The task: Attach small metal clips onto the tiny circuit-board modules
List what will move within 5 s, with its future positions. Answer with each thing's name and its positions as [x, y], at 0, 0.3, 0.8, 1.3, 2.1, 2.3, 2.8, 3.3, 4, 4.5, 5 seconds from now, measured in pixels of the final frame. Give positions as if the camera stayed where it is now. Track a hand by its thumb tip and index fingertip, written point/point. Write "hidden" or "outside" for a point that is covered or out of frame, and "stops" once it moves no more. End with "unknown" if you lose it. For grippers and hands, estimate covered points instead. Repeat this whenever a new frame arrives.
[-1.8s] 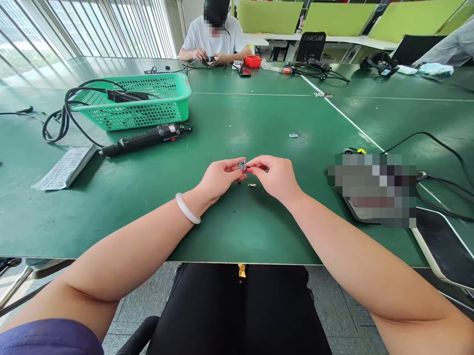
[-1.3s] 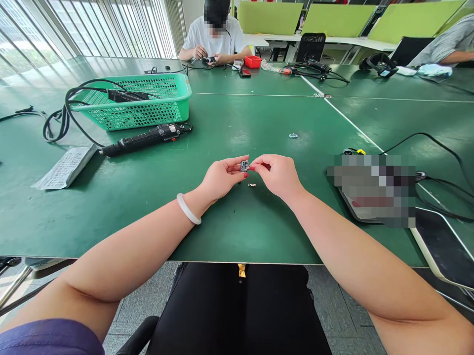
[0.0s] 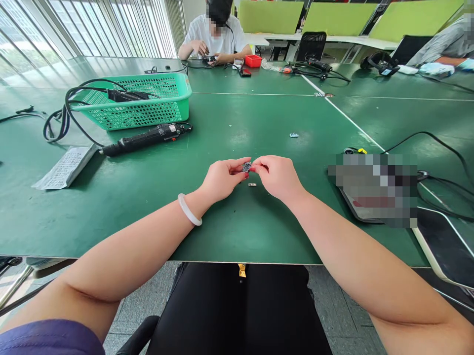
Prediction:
tiny circuit-board module: [247, 168] [246, 168] [245, 167] [245, 167] [246, 170] [246, 170] [235, 163] [237, 166] [238, 167] [243, 173] [244, 172]
left hand: [246, 176]/[250, 159] [247, 176]/[250, 160] [249, 176]/[250, 161] [249, 174]/[252, 163] [247, 177]/[250, 162] [247, 178]/[250, 163] [235, 164]/[237, 160] [239, 165]/[241, 160] [241, 174]/[242, 163] [250, 181]/[245, 170] [251, 181]/[245, 170]
right hand: [254, 166]/[253, 176] [253, 166]/[253, 176] [252, 167]/[251, 175] [250, 166]/[248, 172] [249, 166]/[246, 171] [249, 166]/[244, 171] [254, 185]/[251, 184] [255, 182]/[249, 187] [257, 177]/[256, 180] [250, 168]/[255, 170] [246, 169]/[247, 173]

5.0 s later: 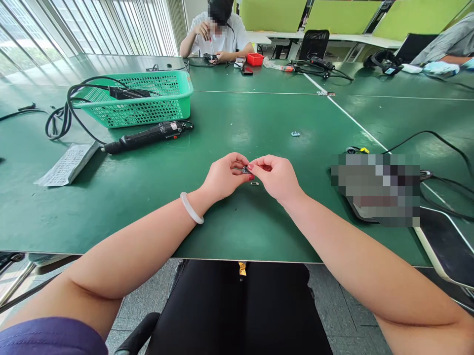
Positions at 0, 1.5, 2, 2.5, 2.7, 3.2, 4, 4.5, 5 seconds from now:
tiny circuit-board module: [246, 170] [234, 161] [233, 161] [241, 167] [250, 168] [244, 164] [221, 148] [216, 156] [228, 165]
small bent metal clip: hidden hidden hidden hidden hidden [250, 166] [222, 172] [228, 172] [235, 172]
left hand: [253, 179]/[247, 169] [236, 168]/[234, 157] [237, 168]/[234, 156] [245, 172]/[242, 162] [255, 174]/[250, 165] [249, 169]/[246, 163] [227, 152]/[222, 144] [222, 161]/[218, 153] [232, 170]/[230, 162]
right hand: [248, 167]/[249, 171] [257, 180]/[254, 185] [256, 177]/[249, 183] [246, 177]/[247, 181] [254, 174]/[251, 177] [255, 170]/[251, 171] [252, 175]/[245, 180] [225, 175]/[221, 173] [240, 162]/[238, 168]

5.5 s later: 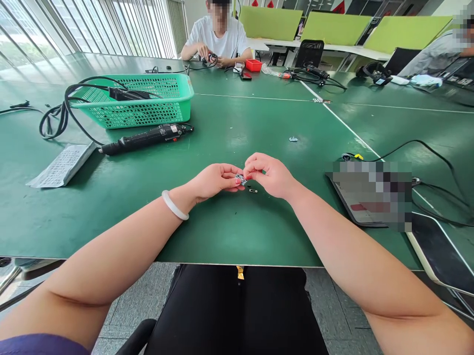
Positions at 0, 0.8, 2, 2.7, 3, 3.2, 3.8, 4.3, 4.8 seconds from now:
long slotted metal clip: [253, 190] [253, 190] [253, 190] [253, 190] [253, 191] [254, 188] [252, 187] [241, 183] [240, 183]
left hand: [248, 183]/[245, 179] [246, 183]/[244, 179] [242, 184]/[233, 174] [242, 182]/[235, 173] [242, 185]/[235, 175] [241, 184]/[235, 175] [241, 188]/[236, 177] [242, 191]/[237, 179] [240, 191]/[238, 180]
right hand: [248, 174]/[247, 181] [244, 173]/[244, 178] [245, 174]/[243, 182] [252, 186]/[252, 182] [257, 188]/[253, 192] [257, 180]/[253, 184] [259, 184]/[258, 191] [247, 179]/[245, 185] [246, 180]/[243, 186]

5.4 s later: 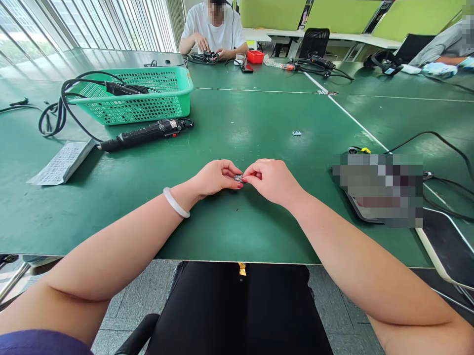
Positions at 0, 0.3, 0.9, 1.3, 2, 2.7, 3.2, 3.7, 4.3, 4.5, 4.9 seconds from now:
tiny circuit-board module: [238, 178] [239, 176] [240, 173] [241, 171] [240, 173] [238, 172] hidden hidden [145, 191] stops
long slotted metal clip: [241, 179] [242, 177] [241, 174] [242, 172] [241, 173] hidden hidden hidden [151, 193] stops
left hand: [243, 189]/[240, 176] [242, 186]/[239, 173] [244, 183]/[240, 170] [243, 181]/[241, 168] [241, 181]/[240, 168] [239, 168]/[240, 168] [191, 176]/[190, 174] unknown
right hand: [248, 176]/[245, 182] [249, 173]/[248, 176] [246, 179]/[245, 176] [248, 178]/[246, 175] [248, 177]/[246, 175] [239, 175]/[242, 176] [237, 177]/[235, 166] stops

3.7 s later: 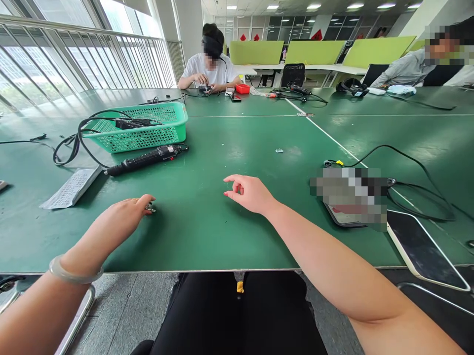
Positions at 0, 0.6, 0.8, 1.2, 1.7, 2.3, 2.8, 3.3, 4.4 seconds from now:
tiny circuit-board module: hidden [145, 210] [146, 210] [146, 210] [143, 209] [194, 199] [233, 191] [232, 181] [234, 183]
long slotted metal clip: hidden [150, 211] [151, 210] [151, 210] [150, 212] [192, 206] [228, 200] stops
small bent metal clip: hidden [154, 212] [155, 211] [155, 211] [155, 213] [200, 205] [236, 198] stops
right hand: [225, 194]/[224, 184] [225, 193]/[224, 186] [226, 192]/[224, 187] [226, 192]/[224, 187] [227, 192]/[225, 188] [231, 187]/[228, 184] [239, 187]/[236, 183] [238, 177]/[238, 179] [234, 178]/[234, 180]

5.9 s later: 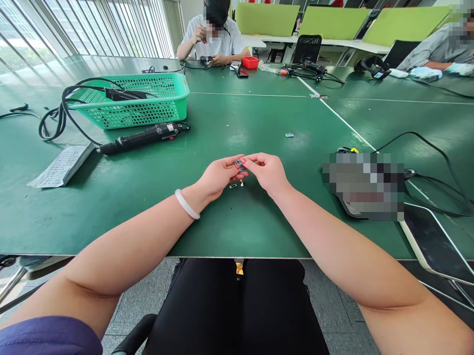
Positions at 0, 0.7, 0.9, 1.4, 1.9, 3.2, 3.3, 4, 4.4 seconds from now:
left hand: [240, 166]/[247, 157] [239, 168]/[243, 153] [240, 173]/[244, 153] [242, 171]/[244, 154] [237, 166]/[243, 157] [238, 167]/[240, 162] [239, 167]/[241, 163] [237, 163]/[237, 160] [234, 164]/[236, 159]
right hand: [242, 160]/[240, 162] [243, 162]/[242, 163] [244, 162]/[243, 164] [244, 162]/[244, 166] [242, 165]/[242, 167] [245, 166]/[242, 172] [245, 164]/[243, 170] [241, 159]/[235, 164] [248, 159]/[238, 160]

